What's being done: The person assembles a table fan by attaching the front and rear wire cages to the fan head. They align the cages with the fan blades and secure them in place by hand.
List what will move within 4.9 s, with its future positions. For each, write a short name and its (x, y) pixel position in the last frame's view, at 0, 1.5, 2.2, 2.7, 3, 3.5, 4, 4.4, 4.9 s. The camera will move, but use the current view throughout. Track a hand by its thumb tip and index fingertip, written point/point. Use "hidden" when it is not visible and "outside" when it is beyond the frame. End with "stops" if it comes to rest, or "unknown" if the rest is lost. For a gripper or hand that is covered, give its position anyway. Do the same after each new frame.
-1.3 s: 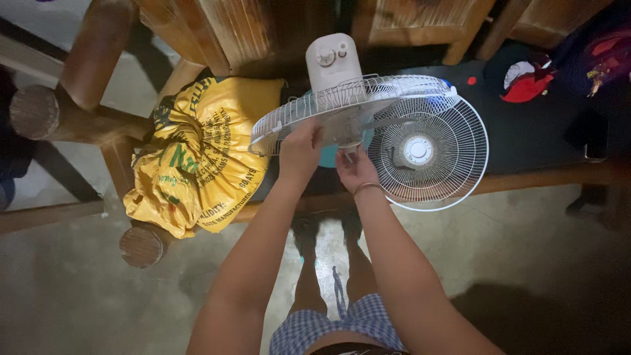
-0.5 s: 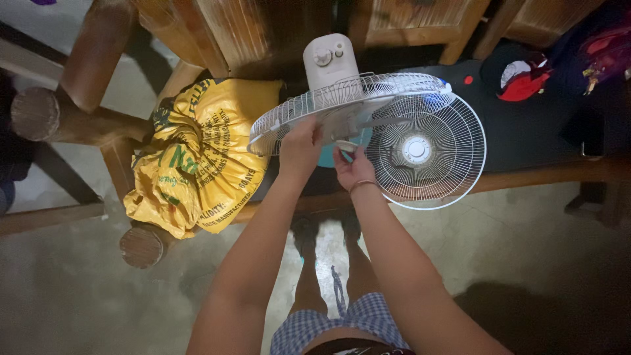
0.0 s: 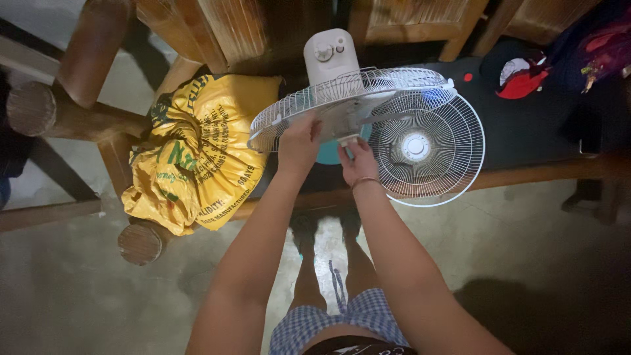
left hand: (318, 127)/(317, 119) (318, 126)/(317, 117) (318, 126)/(316, 119) (316, 131)/(316, 121) (318, 131)/(316, 122) (311, 129)/(310, 119) (310, 137)/(308, 129) (308, 137)/(305, 131) (298, 181)/(283, 167)
right hand: (353, 142)/(354, 137) (385, 148)/(367, 147) (373, 145)/(359, 144) (355, 139)/(345, 140) (340, 146)/(354, 143) (357, 136)/(348, 137) (353, 138)/(354, 140) (354, 175)/(360, 168) (398, 206)/(397, 199)

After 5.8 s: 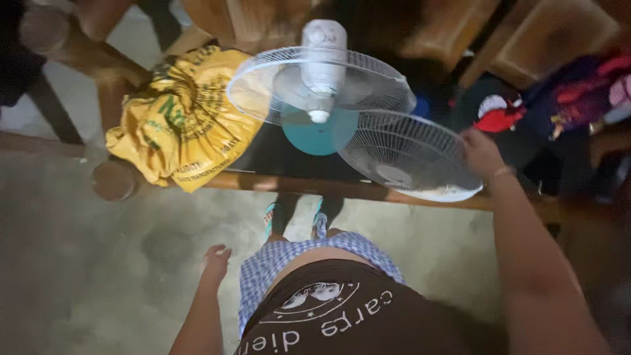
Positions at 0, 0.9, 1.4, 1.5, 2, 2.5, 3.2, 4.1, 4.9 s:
round white wire front cage: (408, 158) (425, 171) (397, 187) (372, 190) (317, 147) (317, 141) (317, 136) (316, 173) (319, 166)
left hand: (231, 244)/(225, 241) (288, 167)/(282, 158) (283, 143)/(296, 133) (292, 160)/(296, 145) (225, 114)/(229, 119) (244, 98)/(234, 101) (240, 98)/(233, 90) (238, 181)/(235, 178) (241, 160)/(238, 158)
right hand: (462, 142)/(460, 138) (527, 214)/(525, 209) (510, 203)/(506, 198) (459, 180)/(454, 174) (407, 115)/(407, 105) (399, 126)/(408, 120) (400, 122)/(410, 115) (411, 163)/(406, 179) (408, 152)/(408, 169)

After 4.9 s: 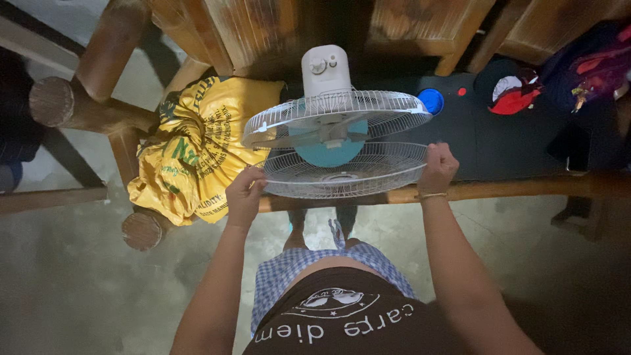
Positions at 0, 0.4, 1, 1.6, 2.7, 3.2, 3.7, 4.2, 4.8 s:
round white wire front cage: (343, 173) (344, 172) (342, 170) (341, 163) (345, 146) (343, 145) (344, 152) (350, 151) (345, 152)
white and teal table fan with rear cage: (330, 108) (330, 108) (330, 108) (330, 108) (334, 118) (332, 117) (334, 121) stops
left hand: (266, 179)/(262, 177) (265, 177)/(262, 176) (264, 173)/(261, 174) (264, 166)/(261, 164) (325, 135)/(325, 119) (322, 138)/(328, 121) stops
right hand: (432, 145)/(434, 162) (433, 143)/(434, 161) (429, 140)/(430, 156) (427, 132)/(426, 147) (443, 121)/(442, 117) (416, 127)/(421, 125) (406, 118)/(414, 128) (416, 131)/(426, 123) (401, 128)/(419, 131)

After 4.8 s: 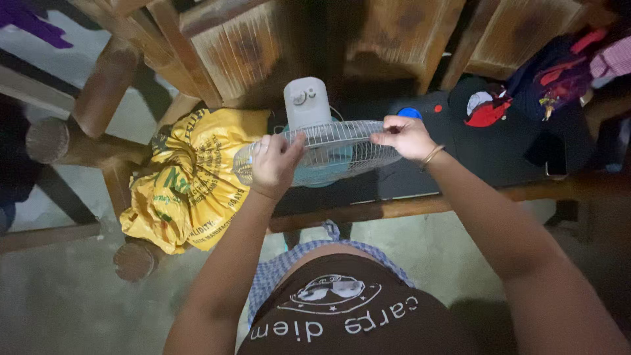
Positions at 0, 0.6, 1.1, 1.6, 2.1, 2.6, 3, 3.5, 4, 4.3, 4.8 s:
round white wire front cage: (321, 163) (313, 162) (309, 162) (315, 159) (313, 149) (311, 149) (318, 152) (321, 155) (315, 158) stops
white and teal table fan with rear cage: (314, 135) (307, 134) (307, 134) (313, 128) (309, 116) (309, 117) (312, 122) stops
left hand: (302, 150)/(304, 135) (277, 147)/(275, 129) (261, 176)/(253, 151) (256, 154)/(250, 154) (284, 170)/(246, 129) (281, 170)/(222, 142) (275, 172)/(242, 150) (263, 179)/(234, 159) (259, 180)/(225, 157) (265, 178)/(227, 159) (262, 175)/(234, 153)
right hand: (373, 139)/(390, 141) (337, 167)/(350, 128) (344, 164)/(357, 125) (341, 168)/(356, 131) (347, 152)/(353, 107) (342, 152)/(390, 106) (351, 161)/(406, 117) (368, 157)/(413, 120) (380, 161)/(407, 127) (382, 157)/(407, 124) (397, 145)/(416, 124)

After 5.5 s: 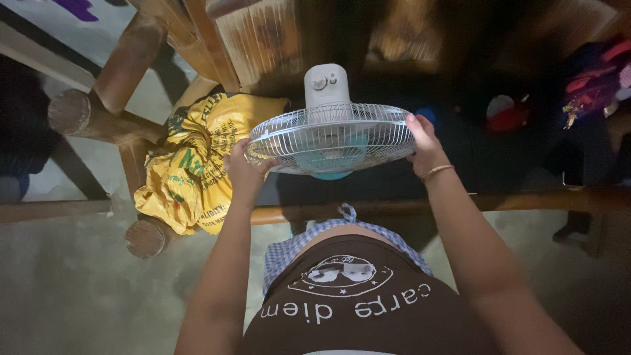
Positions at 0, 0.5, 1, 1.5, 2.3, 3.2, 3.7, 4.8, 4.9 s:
round white wire front cage: (331, 150) (332, 146) (331, 146) (334, 146) (334, 152) (342, 177) (429, 187) (416, 149) (416, 149)
left hand: (275, 164)/(246, 142) (274, 160)/(247, 142) (274, 160)/(243, 141) (278, 161)/(249, 142) (265, 151)/(255, 137) (283, 178)/(255, 163) (293, 203)/(283, 193) (288, 220)/(281, 209) (302, 193)/(299, 178)
right hand: (411, 115)/(416, 115) (404, 115)/(408, 118) (425, 113)/(424, 116) (420, 115)/(417, 117) (419, 128)/(401, 134) (385, 175)/(403, 155) (465, 192)/(494, 186) (352, 157)/(345, 160) (339, 149)/(330, 150)

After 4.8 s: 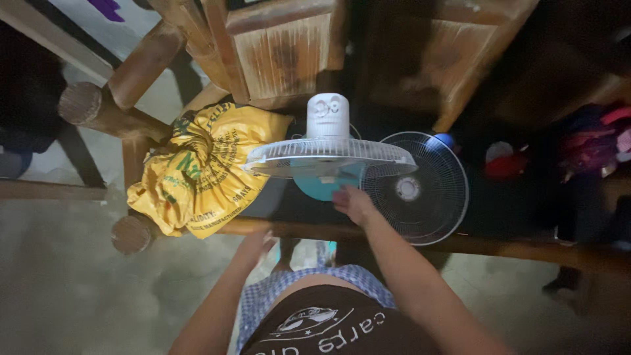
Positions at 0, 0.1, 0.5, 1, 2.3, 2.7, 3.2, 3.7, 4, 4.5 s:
white and teal table fan with rear cage: (328, 152) (328, 152) (327, 159) (328, 161) (331, 160) (335, 158) (332, 175) (335, 169) stops
small white blade lock cap: (327, 178) (329, 180) (329, 183) (329, 187) hidden hidden hidden hidden hidden (338, 199)
left hand: (276, 240)/(271, 227) (292, 216)/(292, 200) (318, 179)/(321, 166) (324, 175)/(329, 157) (336, 166)/(334, 154) (339, 162)/(335, 154) (343, 181)/(344, 168) (346, 182)/(344, 162) (348, 184)/(348, 166) (339, 179)/(344, 163)
right hand: (348, 186)/(340, 187) (336, 176)/(327, 176) (325, 185)/(317, 187) (318, 187)/(323, 198) (317, 184)/(324, 171) (329, 192)/(330, 173) (324, 173)/(336, 167) (352, 194)/(348, 186) (345, 189)/(353, 193) (349, 194)/(341, 192)

